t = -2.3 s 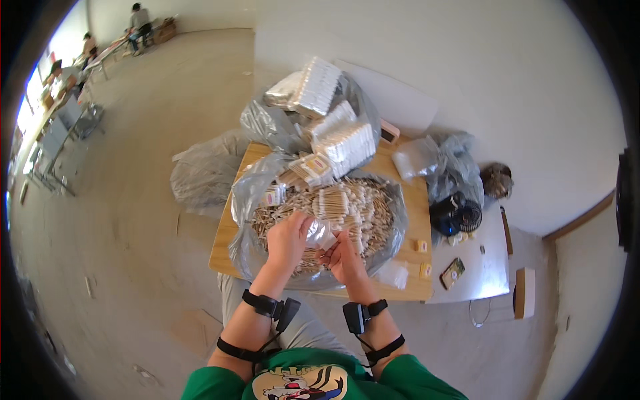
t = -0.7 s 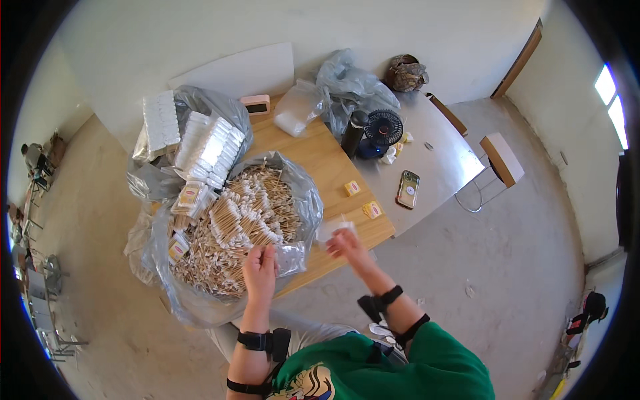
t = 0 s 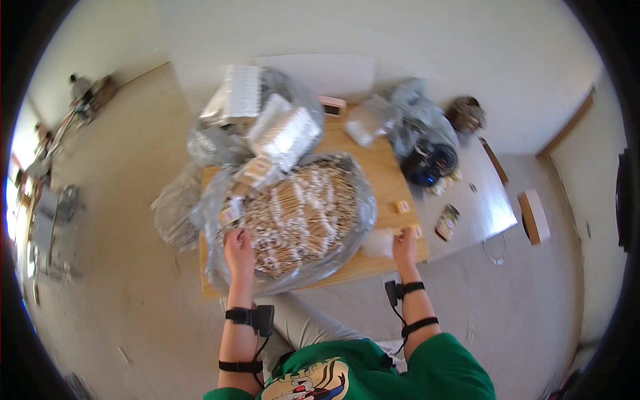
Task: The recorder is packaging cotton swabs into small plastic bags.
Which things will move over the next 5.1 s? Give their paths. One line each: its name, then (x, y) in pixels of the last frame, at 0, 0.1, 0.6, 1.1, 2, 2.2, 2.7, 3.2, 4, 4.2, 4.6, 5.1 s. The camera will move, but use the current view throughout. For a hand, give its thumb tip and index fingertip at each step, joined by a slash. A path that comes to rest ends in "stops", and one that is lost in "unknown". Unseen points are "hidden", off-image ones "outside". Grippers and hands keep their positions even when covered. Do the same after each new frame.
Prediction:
small clear swab bag: (231, 213) (231, 213) (257, 226) (285, 238) (296, 252) (299, 244) (291, 230) (276, 237) (276, 236) (280, 237) (282, 244) (276, 243)
small yellow paper label: (228, 215) (228, 215) (255, 228) (284, 241) hidden hidden (284, 232) (278, 234) (269, 237) (275, 238) (276, 246) (269, 245)
bundle of cotton swabs: (231, 213) (231, 213) (257, 226) (285, 238) (297, 254) (300, 248) (291, 230) (276, 238) (278, 235) (282, 235) (287, 242) (294, 235)
left hand: (246, 233)/(241, 230) (234, 228)/(222, 218) (231, 218)/(223, 209) (286, 238)/(283, 234) (297, 244)/(295, 247) (296, 246)/(293, 248) (276, 236)/(275, 234) (273, 238)/(269, 240) (262, 236)/(266, 246) (264, 238)/(268, 247) (264, 237)/(264, 246) (252, 237)/(253, 245)
right hand: (396, 237)/(402, 231) (398, 237)/(405, 230) (386, 244)/(387, 238) (297, 228)/(296, 224) (303, 244)/(297, 237) (309, 232)/(306, 225) (309, 229)/(304, 221) (277, 225)/(278, 222) (291, 226)/(293, 230) (295, 228)/(299, 230) (294, 229)/(295, 230) (301, 215)/(303, 224)

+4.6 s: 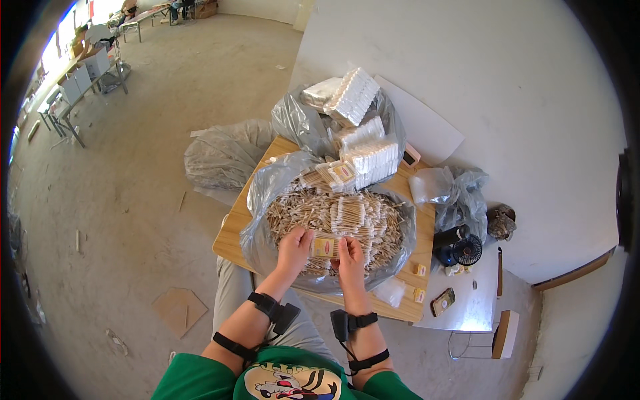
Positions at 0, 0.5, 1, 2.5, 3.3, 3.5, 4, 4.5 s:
small clear swab bag: (324, 247) (317, 243) (308, 223) (363, 293) hidden hidden hidden hidden
small clear swab bag: hidden hidden hidden hidden hidden hidden (297, 202) (337, 260)
small yellow paper label: (324, 247) (319, 242) (311, 221) (379, 301) (422, 295) (422, 295) (422, 295) hidden
bundle of cotton swabs: (329, 248) (338, 246) (343, 219) hidden hidden hidden hidden hidden
bundle of cotton swabs: hidden hidden hidden hidden hidden hidden (297, 202) (337, 260)
left hand: (312, 232)/(306, 239) (300, 226)/(296, 233) (294, 212)/(289, 217) (362, 276)/(357, 279) (286, 197)/(283, 177) (281, 188)/(283, 167) (292, 201)/(299, 192) (323, 252)/(319, 253)
right hand: (341, 241)/(340, 241) (353, 232)/(348, 240) (355, 215)/(360, 212) (367, 297)/(371, 287) (403, 295)/(414, 288) (396, 303)/(403, 298) (382, 270)/(386, 262) (341, 254)/(342, 247)

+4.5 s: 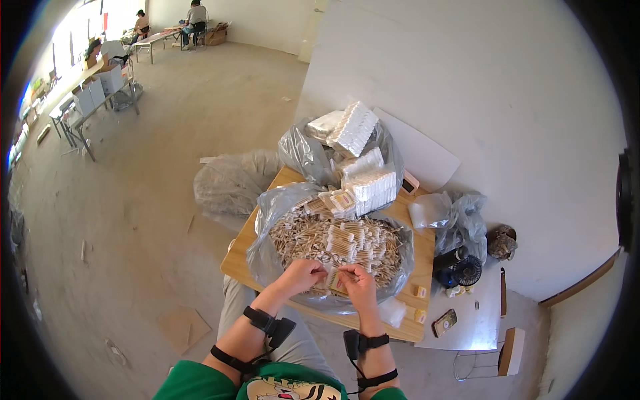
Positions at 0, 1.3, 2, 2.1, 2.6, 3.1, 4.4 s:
small clear swab bag: (337, 280) (331, 274) (332, 271) (328, 269) (331, 264) (323, 269) (316, 263)
bundle of cotton swabs: (337, 280) (331, 274) (332, 271) (328, 269) (331, 264) (323, 271) (320, 264)
left hand: (324, 272)/(320, 273) (331, 274)/(324, 280) (330, 281)/(323, 280) (329, 282)/(323, 280) (323, 265)/(316, 263) (319, 259)/(316, 257) (305, 245)/(305, 246)
right hand: (341, 274)/(342, 268) (331, 279)/(336, 265) (335, 276)/(339, 267) (339, 275)/(340, 269) (353, 264)/(355, 258) (333, 255)/(331, 255) (333, 246)/(333, 253)

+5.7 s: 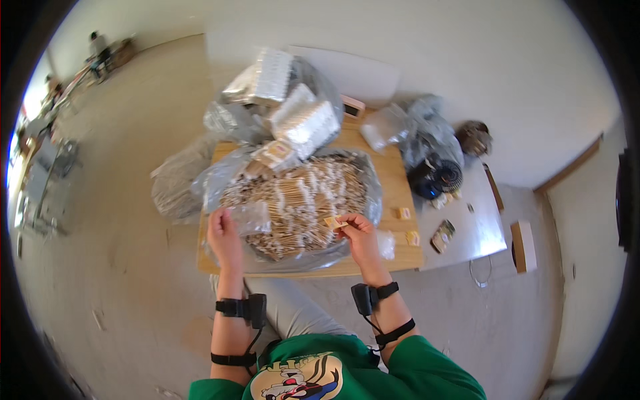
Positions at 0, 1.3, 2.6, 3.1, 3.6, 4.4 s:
small clear swab bag: (275, 153) (275, 153) (275, 153) (275, 153) (265, 155) (274, 224)
small yellow paper label: (334, 222) (412, 238) stops
bundle of cotton swabs: hidden (275, 153) (275, 153) (275, 153) (265, 155) (274, 224)
left hand: (226, 212)/(228, 212) (311, 231)/(312, 234) (217, 233)/(221, 232) (225, 234)/(229, 233) (233, 235)/(236, 234) (274, 229)/(276, 237)
right hand: (343, 226)/(339, 221) (372, 251)/(378, 241) (355, 244)/(362, 232) (354, 205)/(357, 195) (276, 174)/(270, 152) (292, 212)/(296, 197)

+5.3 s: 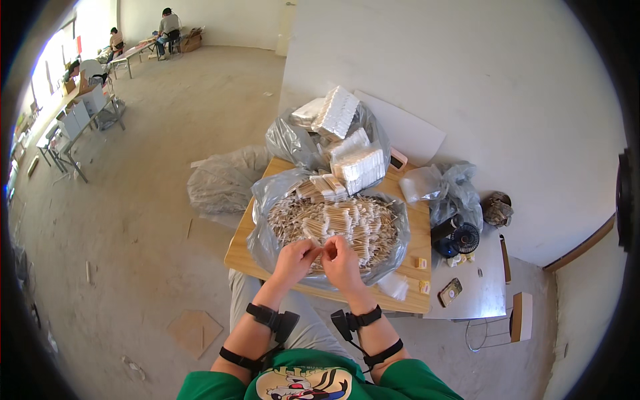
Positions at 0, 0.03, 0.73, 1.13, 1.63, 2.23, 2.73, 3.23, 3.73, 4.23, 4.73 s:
small clear swab bag: (319, 251) (319, 249) (323, 232) (315, 229) (312, 225) (309, 230) (286, 228) (287, 220) (276, 234) (323, 248) (345, 262)
small yellow paper label: hidden hidden (319, 231) (317, 230) (314, 229) (311, 231) (313, 228) (316, 225) (319, 222) (425, 286) (420, 286)
bundle of cotton swabs: (319, 251) (319, 249) (323, 232) (315, 229) (315, 229) (326, 231) (322, 219) hidden hidden hidden hidden
left hand: (320, 250)/(312, 253) (320, 250)/(313, 253) (303, 230)/(295, 233) (312, 237)/(307, 231) (300, 220)/(296, 223) (294, 217)/(290, 229) (280, 214)/(275, 226) (264, 204)/(270, 215) (253, 213)/(260, 223) (305, 228)/(308, 240) (331, 240)/(331, 253)
right hand: (328, 251)/(330, 244) (329, 250)/(331, 243) (338, 235)/(337, 230) (323, 226)/(323, 220) (329, 217)/(327, 216) (338, 217)/(337, 226) (331, 209)/(336, 207) (305, 238)/(304, 232) (318, 226)/(316, 226) (422, 289)/(422, 289) (420, 290)/(417, 291)

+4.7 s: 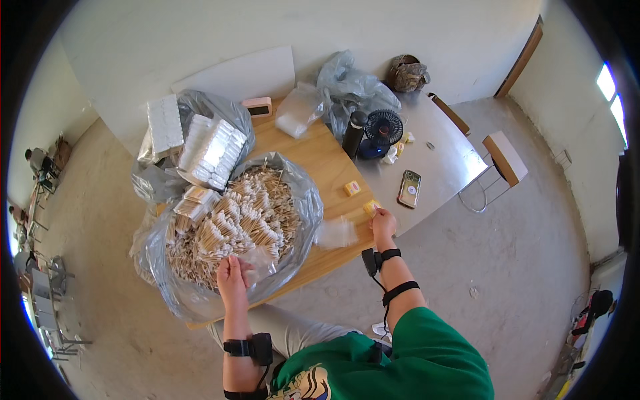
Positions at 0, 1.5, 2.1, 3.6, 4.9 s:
small yellow paper label: (372, 208) (360, 216) stops
left hand: (230, 254)/(241, 263) (234, 240)/(227, 225) (218, 255)/(209, 246) (230, 254)/(215, 246) (244, 274)/(228, 248)
right hand: (377, 211)/(374, 212) (262, 231)/(256, 216) (248, 217)/(242, 203) (240, 227)/(235, 212) (256, 249)/(250, 231)

